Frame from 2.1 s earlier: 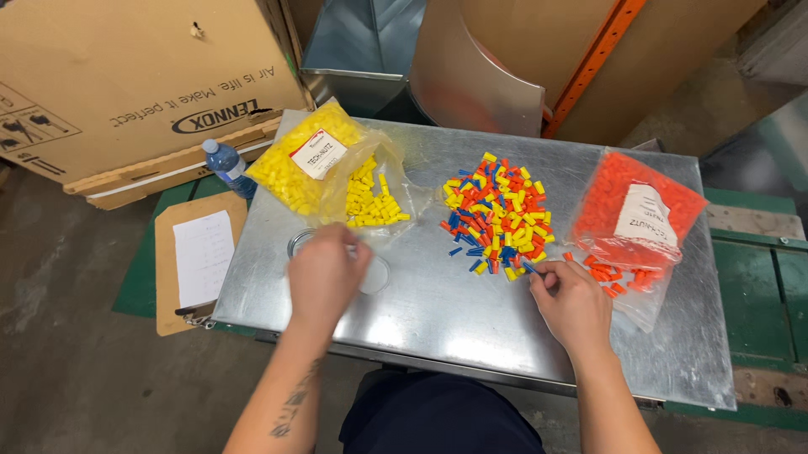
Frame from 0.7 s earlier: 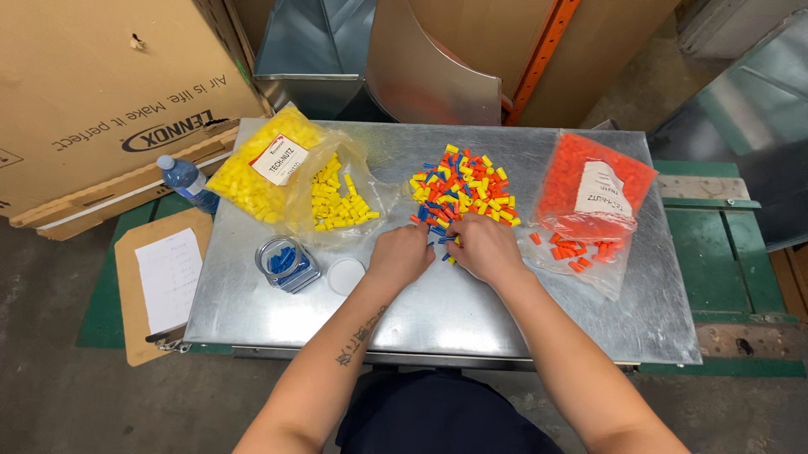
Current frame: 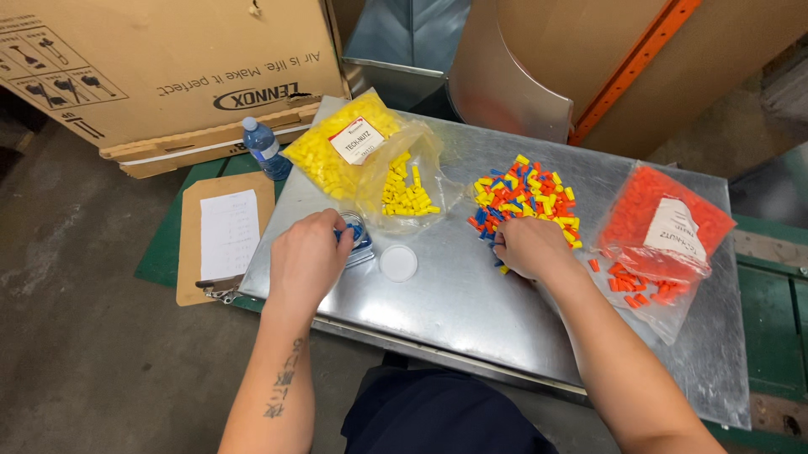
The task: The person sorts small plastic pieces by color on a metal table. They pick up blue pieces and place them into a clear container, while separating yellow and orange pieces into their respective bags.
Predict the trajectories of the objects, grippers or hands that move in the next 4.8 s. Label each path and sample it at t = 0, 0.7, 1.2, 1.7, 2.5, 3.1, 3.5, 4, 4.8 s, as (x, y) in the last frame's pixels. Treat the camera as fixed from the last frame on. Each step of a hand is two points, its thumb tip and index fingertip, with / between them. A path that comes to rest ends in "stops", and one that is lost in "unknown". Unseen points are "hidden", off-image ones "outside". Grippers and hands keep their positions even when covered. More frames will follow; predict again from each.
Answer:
blue plastic pieces: hidden hidden (484, 215) (478, 215) (332, 235) hidden hidden hidden hidden
blue plastic pieces: hidden hidden hidden (507, 263) (491, 257) (489, 250) (465, 233) (334, 236) hidden
yellow wire connector: hidden hidden hidden hidden hidden (504, 292) (504, 292) (504, 292) (542, 301)
left hand: (344, 234)/(339, 235) (445, 309)/(439, 302) (490, 223)/(483, 205) (484, 220)/(483, 214) (337, 240)/(339, 231) (425, 293)/(428, 288) (443, 317)/(443, 311) (434, 324)/(433, 315) (488, 236)/(480, 218)
right hand: (500, 248)/(504, 251) (363, 230)/(362, 223) (526, 264)/(527, 255) (553, 301)/(552, 293) (496, 262)/(493, 253) (496, 254)/(495, 250) (467, 243)/(472, 238) (336, 243)/(343, 234) (527, 313)/(528, 304)

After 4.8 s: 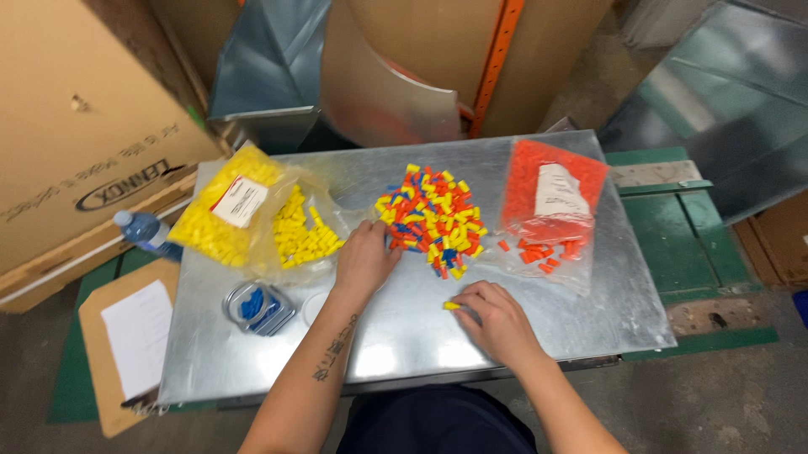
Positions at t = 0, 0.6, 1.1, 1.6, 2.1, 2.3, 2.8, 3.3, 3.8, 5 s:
yellow wire connector: (451, 305) (467, 305) (445, 299) (355, 277) hidden hidden hidden hidden hidden hidden
blue plastic pieces: hidden (398, 249) (328, 273) (230, 306) hidden hidden hidden hidden hidden hidden
orange wire connectors: hidden hidden hidden (365, 255) (365, 255) (369, 253) (380, 253) (451, 255) (527, 243) hidden
orange wire connector: hidden hidden hidden hidden (382, 274) (382, 274) (408, 285) hidden hidden hidden
left hand: (399, 251)/(388, 236) (401, 260)/(393, 249) (393, 259)/(390, 257) (238, 305)/(232, 296) (346, 298)/(344, 278) (370, 273)/(366, 253) (376, 262)/(371, 254) (452, 264)/(449, 258) (528, 254)/(524, 240) (407, 244)/(406, 232)
right hand: (455, 313)/(454, 304) (466, 309)/(464, 299) (450, 300)/(449, 295) (376, 275)/(373, 265) (380, 269)/(378, 255) (405, 287)/(406, 281) (405, 289)/(406, 284) (545, 247)/(548, 240) (558, 278)/(555, 267) (464, 278)/(470, 265)

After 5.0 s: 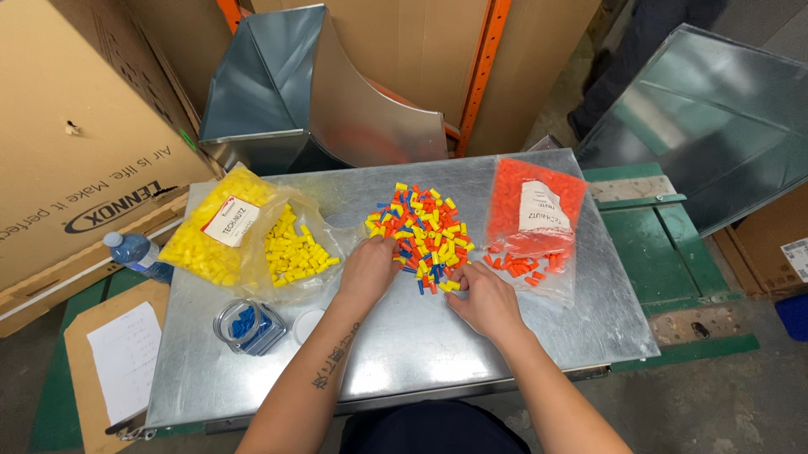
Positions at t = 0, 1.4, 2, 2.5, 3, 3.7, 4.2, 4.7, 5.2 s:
yellow wire connectors: (449, 286) (296, 256) hidden hidden hidden hidden hidden hidden hidden
yellow wire connectors: hidden hidden hidden hidden (372, 227) (381, 235) (280, 229) hidden hidden
yellow wire connectors: hidden hidden hidden hidden (452, 260) (456, 263) (420, 240) (294, 253) hidden
left hand: (396, 267)/(394, 255) (375, 336)/(369, 330) (325, 267)/(325, 264) (277, 246)/(273, 246) (369, 253)/(374, 240) (389, 247)/(377, 240) (306, 247)/(300, 244) (384, 322)/(375, 315) (363, 279)/(357, 268)
right hand: (451, 300)/(457, 286) (299, 264)/(300, 258) (441, 278)/(444, 265) (474, 288)/(474, 277) (456, 272)/(452, 256) (453, 271)/(456, 262) (415, 249)/(418, 239) (291, 261)/(295, 256) (347, 236)/(341, 230)

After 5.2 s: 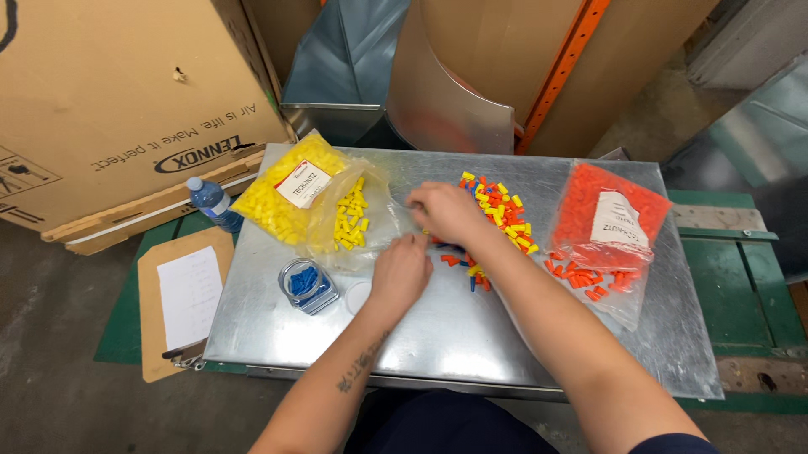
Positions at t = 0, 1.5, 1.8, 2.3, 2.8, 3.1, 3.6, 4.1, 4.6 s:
yellow wire connectors: hidden hidden (434, 212) (354, 195) hidden hidden hidden hidden hidden
yellow wire connectors: hidden hidden hidden (439, 204) (349, 225) hidden hidden hidden hidden
left hand: (425, 260)/(420, 249) (416, 220)/(421, 206) (428, 222)/(430, 210) (365, 221)/(367, 214) (419, 293)/(413, 288) (419, 277)/(414, 269) (449, 237)/(440, 227) (443, 244)/(440, 234) (441, 243)/(435, 237)
right hand: (416, 215)/(411, 209) (426, 209)/(436, 214) (442, 217)/(441, 217) (445, 208)/(437, 198) (350, 232)/(341, 225) (396, 236)/(388, 220) (488, 257)/(487, 245) (478, 243)/(475, 232) (521, 264)/(526, 257)

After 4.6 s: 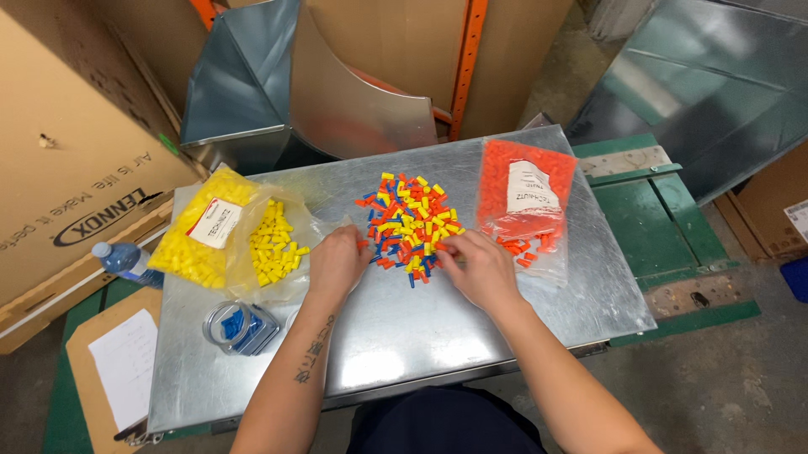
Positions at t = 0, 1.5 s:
left hand: (366, 252)/(360, 246) (401, 268)/(399, 257)
right hand: (440, 254)/(444, 246) (481, 285)/(476, 275)

